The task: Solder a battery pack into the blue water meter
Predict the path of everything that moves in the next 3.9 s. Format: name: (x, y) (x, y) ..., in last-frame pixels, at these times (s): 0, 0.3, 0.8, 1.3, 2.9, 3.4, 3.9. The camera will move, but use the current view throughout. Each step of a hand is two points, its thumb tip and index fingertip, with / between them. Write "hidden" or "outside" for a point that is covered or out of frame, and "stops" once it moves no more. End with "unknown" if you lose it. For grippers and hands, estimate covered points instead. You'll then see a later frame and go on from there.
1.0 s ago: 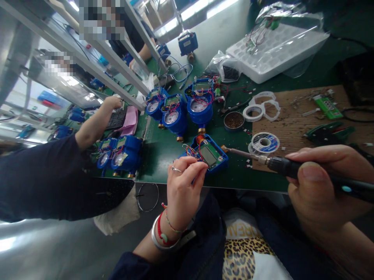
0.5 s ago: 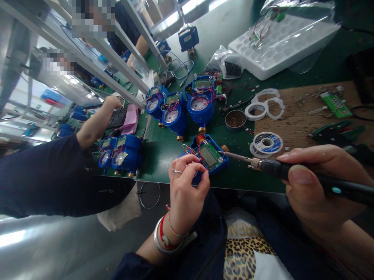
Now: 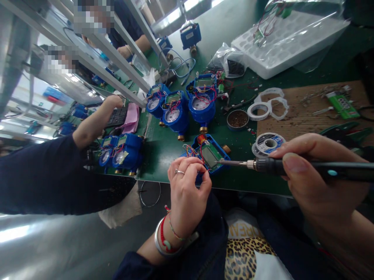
black soldering iron: (283, 166) (279, 166) (278, 163) (278, 161) (285, 164) (349, 149) outside
blue water meter with orange battery: (206, 156) (206, 156) (207, 156) (207, 156) (207, 155) (207, 156) (200, 162)
left hand: (203, 171)/(206, 175) (204, 171)/(207, 175) (205, 172)/(208, 176) (204, 172)/(208, 176) (205, 172)/(209, 176) (205, 173)/(209, 176) (184, 177)/(177, 158)
right hand: (276, 154)/(273, 162) (266, 156)/(265, 164) (253, 156)/(257, 165) (249, 155)/(255, 165) (264, 154)/(266, 163) unknown

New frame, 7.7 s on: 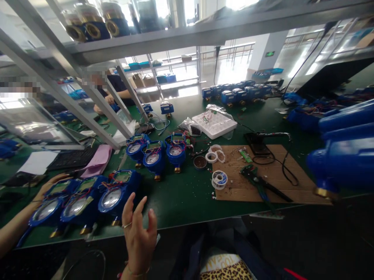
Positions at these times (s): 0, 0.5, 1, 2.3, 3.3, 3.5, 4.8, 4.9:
blue water meter with yellow wire: hidden (175, 204) (174, 199) (180, 190) stops
short piece of solder wire: hidden (185, 189) (185, 189) (182, 187) (159, 178) (154, 176) (160, 178) (161, 178)
left hand: (152, 211)/(147, 198) (167, 211)/(160, 190) (172, 200)/(158, 187) (177, 191)/(170, 172) (156, 173)/(157, 173) (152, 183)/(151, 173) (162, 189)/(164, 188) (162, 189)/(164, 189)

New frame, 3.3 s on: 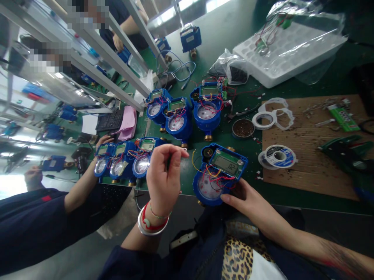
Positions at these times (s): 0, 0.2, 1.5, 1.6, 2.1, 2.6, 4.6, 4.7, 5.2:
short piece of solder wire: (186, 151) (179, 148) (186, 153) (187, 153) (199, 152) (202, 154) hidden (323, 146) (314, 144)
left hand: (179, 154)/(181, 152) (177, 161)/(174, 148) (190, 175)/(193, 175) (190, 175)/(194, 176) (199, 173)/(203, 175) (203, 179)/(207, 180) (202, 176)/(205, 178) (202, 176)/(206, 179) (200, 174)/(200, 168)
right hand: (221, 193)/(222, 176) (221, 194)/(223, 177) (220, 193)/(222, 177) (221, 193)/(222, 177) (252, 198)/(247, 196) (216, 173)/(213, 169) unknown

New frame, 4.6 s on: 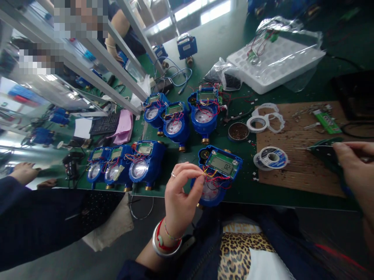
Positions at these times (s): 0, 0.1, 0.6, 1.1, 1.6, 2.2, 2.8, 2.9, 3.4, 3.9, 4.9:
short piece of solder wire: hidden (312, 148) (304, 146) (292, 144) (291, 146) stops
small green-handled side cutters: (238, 117) (238, 117) (238, 117) (238, 117) (238, 117) (238, 117) (238, 117) (238, 117) (238, 117) (240, 117) (257, 122)
left hand: (201, 178)/(204, 180) (201, 178)/(206, 180) (200, 175)/(199, 170) (198, 173)/(201, 174) (204, 179)/(207, 181) (214, 193)/(216, 196) (213, 196)/(217, 196) (213, 195)/(217, 197) (210, 193)/(214, 195) (198, 177)/(199, 180) (198, 169)/(199, 166)

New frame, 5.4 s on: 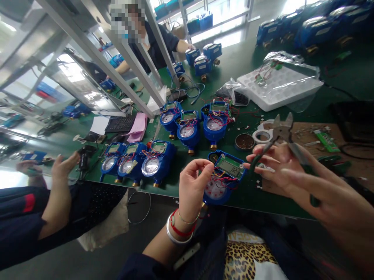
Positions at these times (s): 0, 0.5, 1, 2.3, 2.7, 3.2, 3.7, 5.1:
small green-handled side cutters: (283, 138) (239, 179) (234, 178) (236, 180) (236, 180) (261, 129) (250, 119) (252, 126)
left hand: (212, 166)/(212, 166) (213, 169)/(213, 169) (211, 168)/(211, 170) (212, 169)/(212, 170) (212, 168)/(212, 170) (204, 167)/(207, 166) (206, 167)/(206, 161) (213, 169)/(215, 170)
right hand: (279, 167)/(271, 163) (248, 186)/(229, 168) (246, 190)/(226, 170) (248, 191)/(224, 173) (246, 189)/(224, 173) (260, 136)/(257, 122) (246, 123)/(253, 114) (240, 159)/(229, 161)

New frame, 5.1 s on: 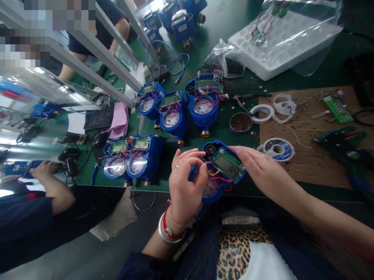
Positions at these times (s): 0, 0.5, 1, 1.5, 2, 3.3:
blue water meter with yellow wire: (221, 171) (221, 171) (221, 171) (221, 171) (223, 168) (229, 168)
left hand: (203, 165)/(205, 167) (205, 167)/(207, 172) (200, 167)/(201, 167) (205, 166)/(206, 170) (208, 168)/(209, 173) (213, 167)/(217, 172)
right hand: (236, 150)/(223, 151) (230, 166)/(221, 161) (212, 158)/(206, 164) (226, 157)/(223, 162) (238, 155)/(228, 149) (246, 171)/(237, 148)

